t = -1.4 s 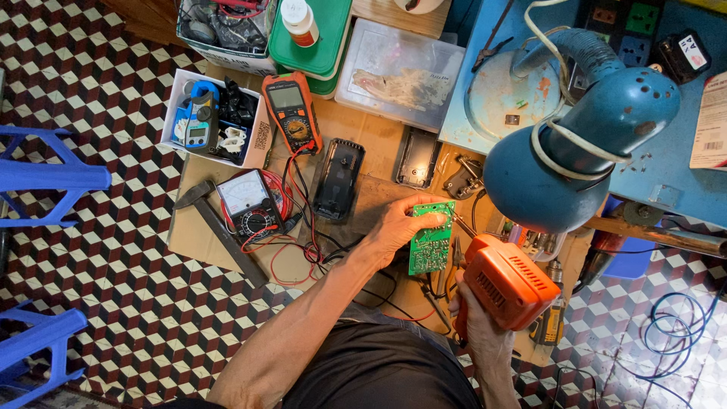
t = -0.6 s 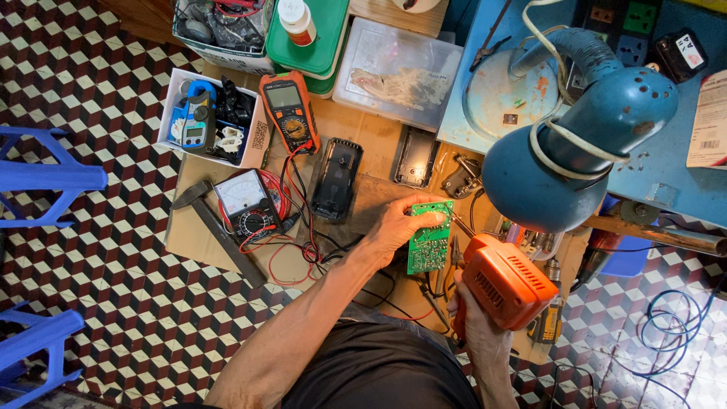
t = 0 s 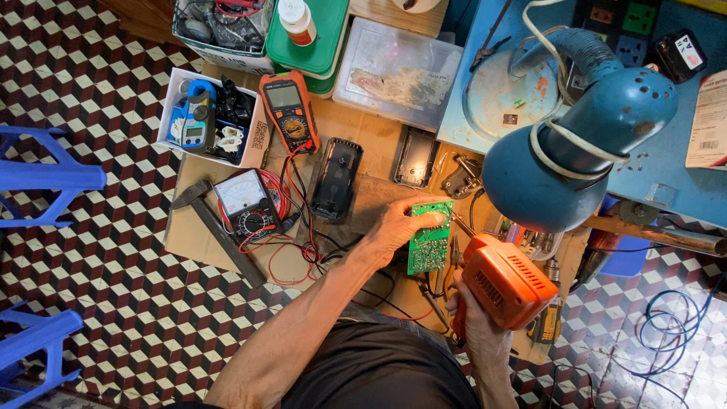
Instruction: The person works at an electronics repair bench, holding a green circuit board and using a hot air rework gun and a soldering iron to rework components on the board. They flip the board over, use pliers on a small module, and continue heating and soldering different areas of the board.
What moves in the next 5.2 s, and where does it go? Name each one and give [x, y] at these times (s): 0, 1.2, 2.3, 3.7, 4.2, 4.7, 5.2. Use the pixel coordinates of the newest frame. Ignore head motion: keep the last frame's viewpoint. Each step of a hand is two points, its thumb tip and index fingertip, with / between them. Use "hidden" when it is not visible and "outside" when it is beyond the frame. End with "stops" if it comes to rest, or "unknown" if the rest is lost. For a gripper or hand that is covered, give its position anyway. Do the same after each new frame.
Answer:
green circuit board: [429, 237] [408, 231] [400, 238] [403, 235] [405, 222] stops
orange soldering gun: [505, 282] [532, 327] [505, 330] [499, 325] [504, 328] [513, 338] [544, 362]
left hand: [440, 218]/[447, 199] [413, 247]/[408, 217] [417, 259]/[416, 233] [437, 219]/[430, 210] [437, 210]/[424, 185] [418, 201]/[405, 171] [393, 218]/[383, 221]
right hand: [458, 281]/[465, 268] [504, 304]/[522, 289] [480, 330]/[488, 313] [470, 334]/[480, 325] [478, 315]/[493, 306] [491, 313]/[503, 310] [517, 333]/[522, 336]

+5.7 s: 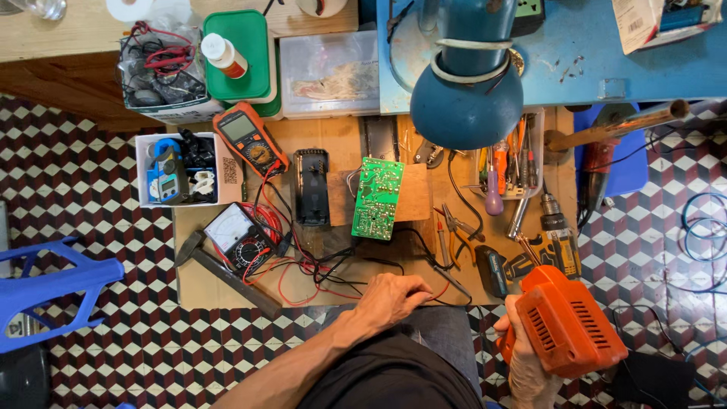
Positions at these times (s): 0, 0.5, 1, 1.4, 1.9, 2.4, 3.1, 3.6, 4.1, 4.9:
orange soldering gun: [566, 323] [510, 310] [334, 310] [361, 274] [494, 242] [478, 256] [467, 288] [500, 298] [498, 308] [475, 286]
looped silver solder wire: hidden hidden [176, 271] [168, 260] [295, 252] [374, 261] [303, 245] hidden hidden [274, 219]
left hand: [428, 296]/[425, 292] [339, 296]/[339, 296] [180, 281]/[176, 277] [175, 263]/[174, 268] [295, 257]/[294, 265] [368, 269]/[348, 267] [284, 182]/[304, 207] [394, 212]/[367, 164] [386, 225]/[385, 187] [262, 252]/[277, 225]
right hand: [517, 300]/[524, 298] [457, 278]/[462, 272] [290, 304]/[295, 300] [331, 299]/[337, 297] [446, 248]/[445, 237] [427, 261]/[428, 258] [418, 281]/[425, 268] [448, 286]/[457, 276] [446, 295]/[446, 290] [428, 282]/[435, 266]

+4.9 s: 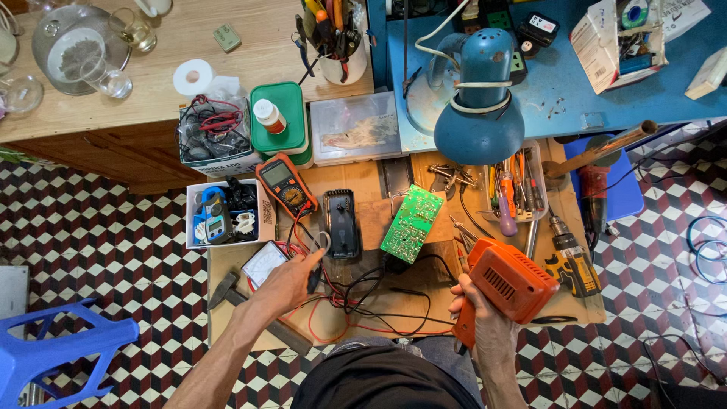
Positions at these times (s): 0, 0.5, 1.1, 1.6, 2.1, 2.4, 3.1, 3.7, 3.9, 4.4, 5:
green circuit board: [411, 224] [411, 224] [426, 218] stops
orange soldering gun: [509, 281] [524, 265] [517, 248] [506, 242] [499, 239] [496, 236] stops
looped silver solder wire: [319, 243] [335, 200] [410, 174] stops
left hand: [309, 273]/[322, 249] [338, 192]/[349, 196] [432, 185]/[428, 179] [430, 181]/[427, 176] stops
right hand: [467, 281]/[470, 270] [480, 265]/[480, 254] [477, 249]/[478, 240] [468, 244]/[467, 248] [462, 242]/[462, 244] stops

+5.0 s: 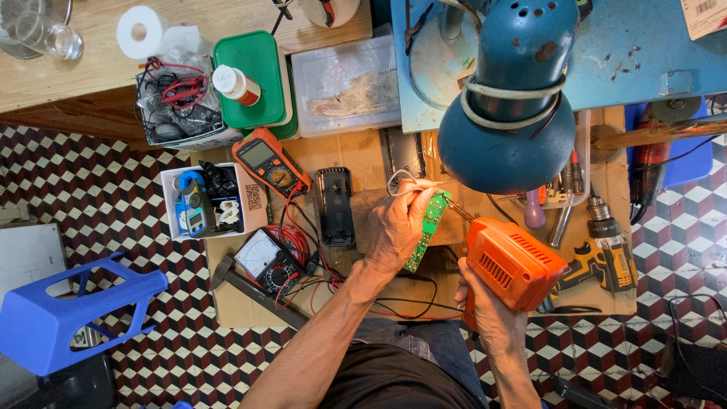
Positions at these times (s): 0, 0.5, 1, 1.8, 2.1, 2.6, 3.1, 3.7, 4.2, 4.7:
looped silver solder wire: [404, 184] [407, 186] [408, 186] [416, 189] [416, 188] [421, 189] [420, 184] [419, 182] [419, 181] [423, 185]

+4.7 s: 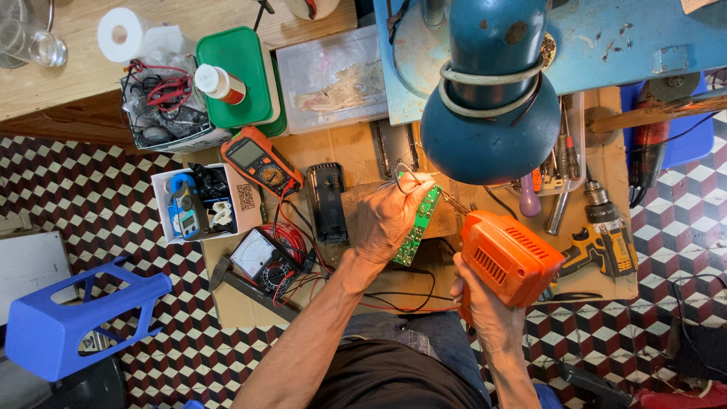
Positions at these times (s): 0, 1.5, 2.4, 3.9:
green circuit board: [412, 224] [417, 224] [423, 225] [397, 219]
orange soldering gun: [509, 257] [516, 261] [565, 228] [574, 183]
looped silver solder wire: [409, 178] [441, 197] [445, 192] [459, 207]
left hand: [429, 188]/[424, 178] [440, 192]/[436, 188] [443, 190]/[439, 186] [415, 186]/[405, 168]
right hand: [461, 260]/[462, 256] [466, 261]/[474, 250] [556, 248]/[601, 234] [432, 193]/[434, 185]

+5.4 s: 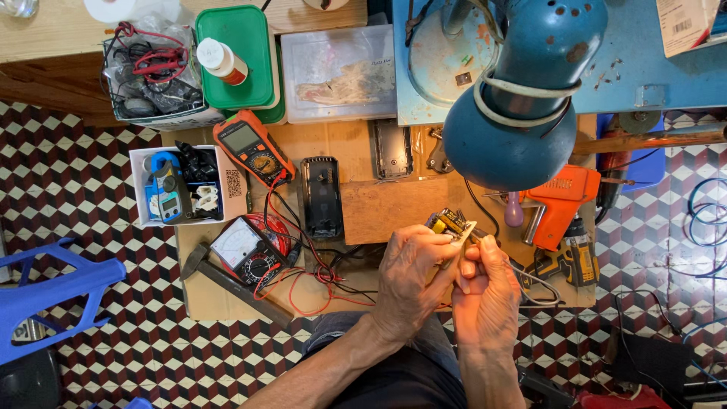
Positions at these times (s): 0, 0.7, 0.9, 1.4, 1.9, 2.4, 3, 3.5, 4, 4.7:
green circuit board: [452, 241] [434, 236] [430, 231] [419, 230] [413, 217] [446, 231] [455, 242] [463, 273] [444, 264] [419, 185]
looped silver solder wire: [532, 286] [519, 286] [520, 284] [527, 238] hidden hidden hidden hidden hidden hidden
orange-handled pliers: hidden hidden hidden [471, 233] [471, 233] [471, 231] [527, 256] [501, 269] [488, 280] [502, 238]
left hand: [457, 263]/[455, 244] [441, 246]/[438, 223] [436, 241]/[434, 220] [414, 208]/[413, 199] [407, 185]/[413, 182] [444, 248]/[457, 230] [456, 261]/[460, 247] [467, 311]/[455, 287] [421, 272]/[452, 252] [410, 173]/[432, 169]
right hand: [493, 245]/[485, 251] [471, 243]/[466, 239] [467, 238]/[463, 231] [480, 250]/[475, 262] [486, 239]/[487, 245] [466, 252]/[479, 238] [529, 264]/[519, 251] [496, 265]/[495, 257] [482, 259]/[473, 249] [504, 255]/[492, 238]

